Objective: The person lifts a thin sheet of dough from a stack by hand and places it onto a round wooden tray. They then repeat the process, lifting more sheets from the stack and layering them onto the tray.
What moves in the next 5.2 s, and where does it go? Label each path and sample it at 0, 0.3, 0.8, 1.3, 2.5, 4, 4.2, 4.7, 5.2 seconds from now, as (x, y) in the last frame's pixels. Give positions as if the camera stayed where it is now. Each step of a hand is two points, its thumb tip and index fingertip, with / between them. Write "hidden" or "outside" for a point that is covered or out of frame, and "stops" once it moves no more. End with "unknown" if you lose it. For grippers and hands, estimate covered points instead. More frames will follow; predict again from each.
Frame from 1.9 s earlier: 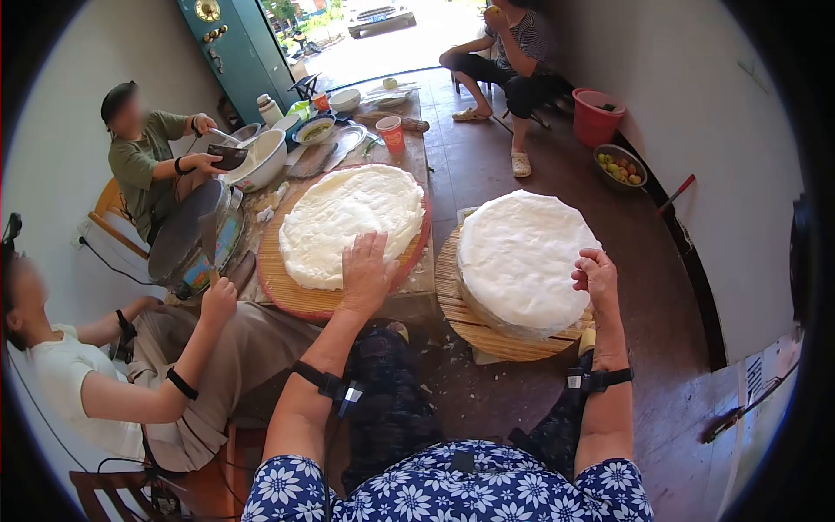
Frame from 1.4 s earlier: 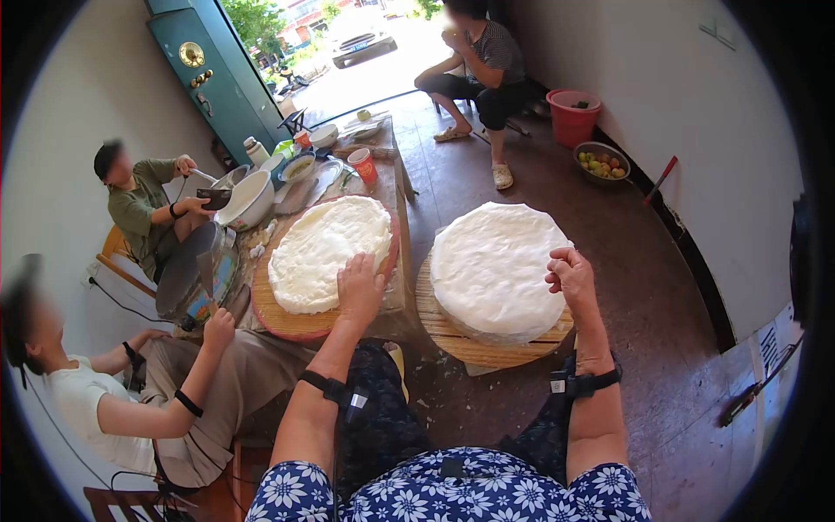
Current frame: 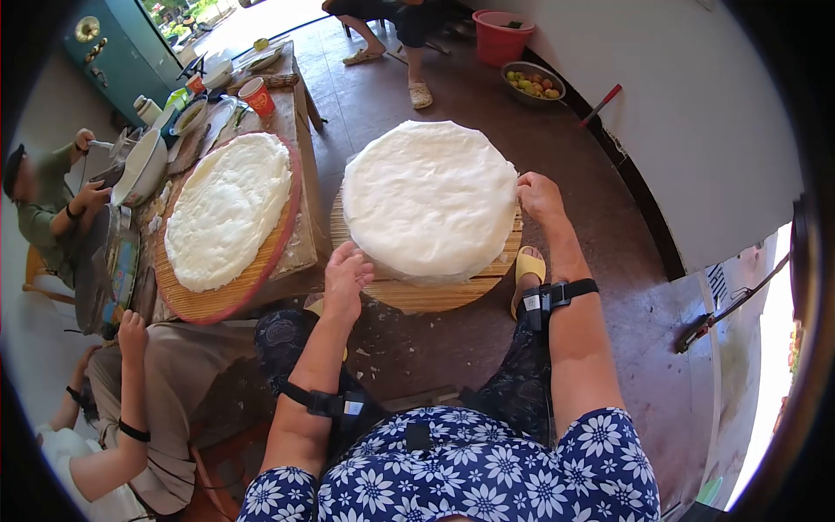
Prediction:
left hand: (359, 255)/(354, 243) (370, 257)/(357, 232) (373, 251)/(363, 232) (373, 252)/(366, 231) (364, 252)/(357, 233) (359, 251)/(356, 234) (357, 247)/(356, 233) (365, 244)/(367, 237) (376, 242)/(374, 234)
right hand: (520, 190)/(517, 188) (509, 190)/(509, 185) (506, 194)/(507, 187) (503, 197)/(503, 188) (513, 194)/(517, 187) (513, 182)/(515, 177) stops

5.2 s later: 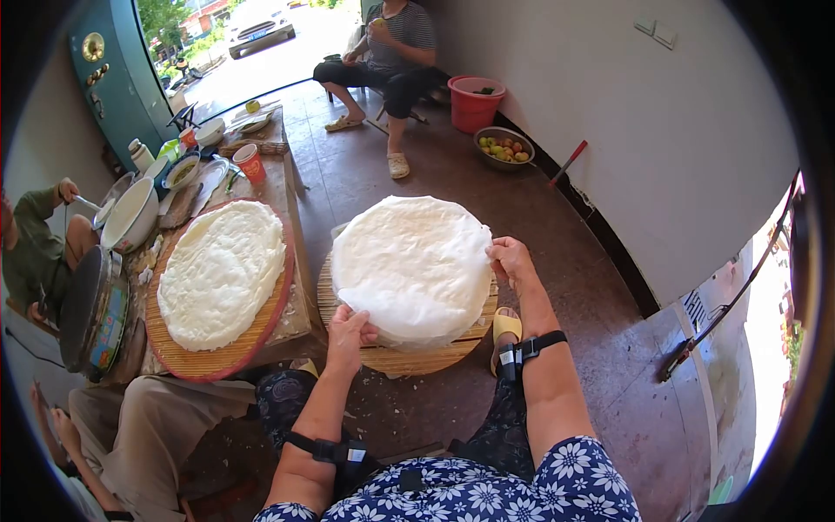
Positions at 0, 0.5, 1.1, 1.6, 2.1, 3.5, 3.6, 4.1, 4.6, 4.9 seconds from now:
thin round white dough sheet: (412, 268) (412, 267) (410, 266) (411, 267) (412, 267) (417, 261) (416, 259) (406, 261) (204, 242) (212, 275)
left hand: (365, 311)/(363, 304) (367, 311)/(365, 304) (365, 311)/(366, 304) (364, 307)/(363, 299) (364, 306)/(361, 292) (371, 301)/(361, 275) (370, 304)/(363, 281) (342, 306)/(333, 275) (172, 321)/(156, 296) (181, 332)/(177, 322)
right hand: (487, 249)/(489, 247) (482, 246)/(481, 244) (479, 246)/(475, 242) (475, 252)/(471, 241) (481, 243)/(474, 235) (486, 242)/(479, 229) (488, 240)/(482, 227) (477, 227)/(468, 211) (258, 181)/(251, 169) (255, 214)/(248, 207)

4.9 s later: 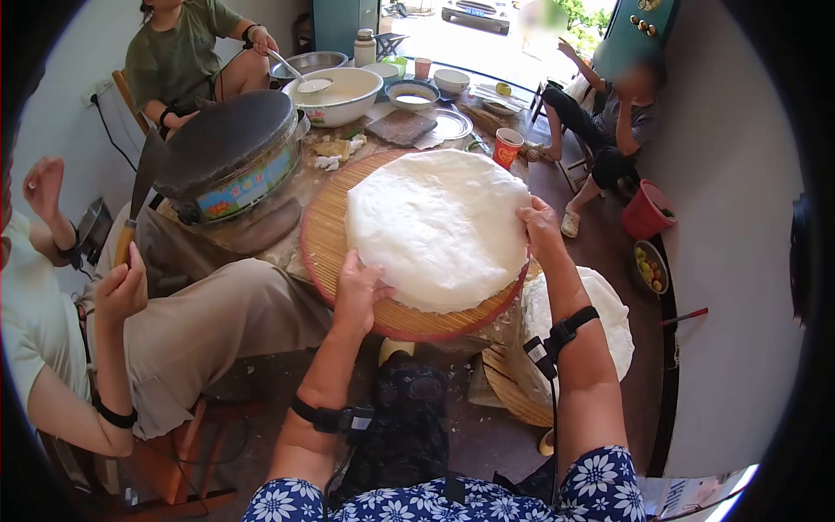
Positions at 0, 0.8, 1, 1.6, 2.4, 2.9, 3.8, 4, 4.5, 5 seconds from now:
left hand: (381, 265)/(377, 248) (383, 267)/(380, 253) (383, 266)/(380, 254) (380, 266)/(375, 257) (388, 277)/(368, 256) (426, 290)/(417, 264) (533, 290)/(527, 255) (558, 331)/(568, 307) (530, 344)/(527, 322) (534, 338)/(527, 319)
right hand: (518, 210)/(513, 197) (582, 288)/(585, 275) (599, 344)/(601, 334) (612, 367)/(612, 356) (613, 378)/(614, 368) (612, 383)/(614, 372) (617, 384)/(617, 375) (617, 386)/(618, 378) (617, 388)/(617, 381) (641, 364)/(640, 359)

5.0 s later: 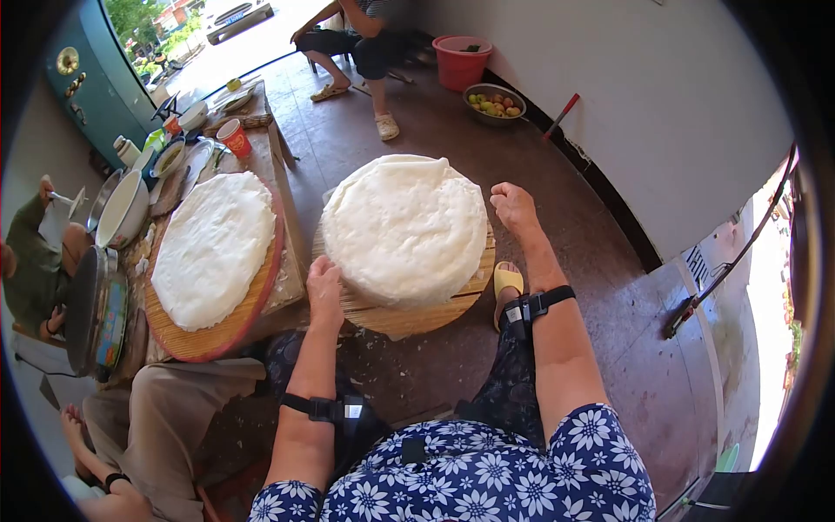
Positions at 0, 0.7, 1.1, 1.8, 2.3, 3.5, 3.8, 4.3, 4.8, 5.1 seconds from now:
left hand: (339, 265)/(328, 253) (343, 268)/(336, 257) (343, 269)/(337, 256) (343, 270)/(339, 256) (339, 269)/(330, 257) (342, 266)/(343, 265) (343, 265)/(344, 259) (354, 268)/(352, 254) stops
right hand: (493, 198)/(491, 193) (477, 201)/(479, 197) (474, 203)/(478, 203) (470, 196)/(463, 189) (473, 187)/(465, 175) (476, 192)/(469, 187) (474, 194)/(470, 193) stops

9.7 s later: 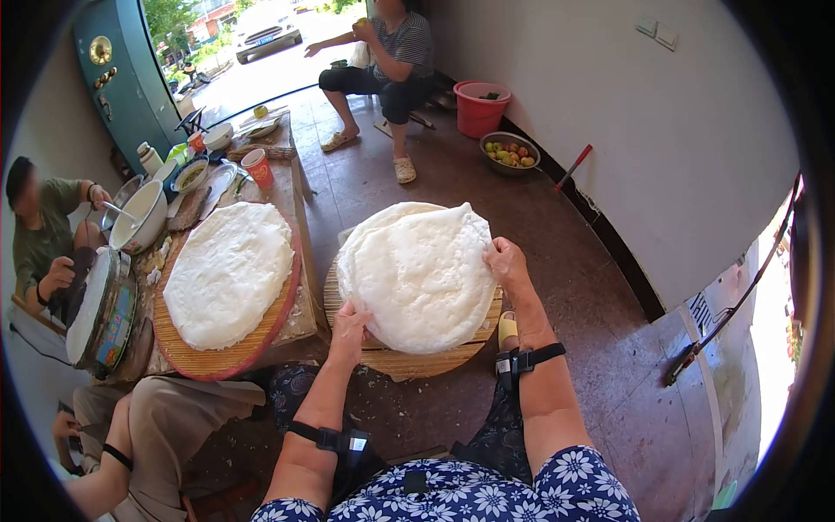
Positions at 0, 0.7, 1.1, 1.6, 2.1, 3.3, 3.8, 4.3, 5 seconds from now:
thin round white dough sheet: (417, 279) (417, 279) (417, 274) (419, 279) (406, 266) (222, 279) stops
left hand: (369, 314)/(371, 299) (363, 309)/(363, 297) (367, 308)/(364, 295) (369, 310)/(368, 298) (345, 306)/(349, 293) (170, 314)/(163, 301) (176, 313)/(166, 302) (176, 314)/(166, 302) (177, 312)/(177, 307)
right hand: (485, 254)/(484, 250) (486, 254)/(486, 253) (488, 247)/(488, 248) (490, 246)/(487, 245) (486, 247)/(482, 240) (269, 251)/(268, 242) (282, 254)/(283, 244) (281, 254)/(285, 243) (288, 260)/(283, 247)

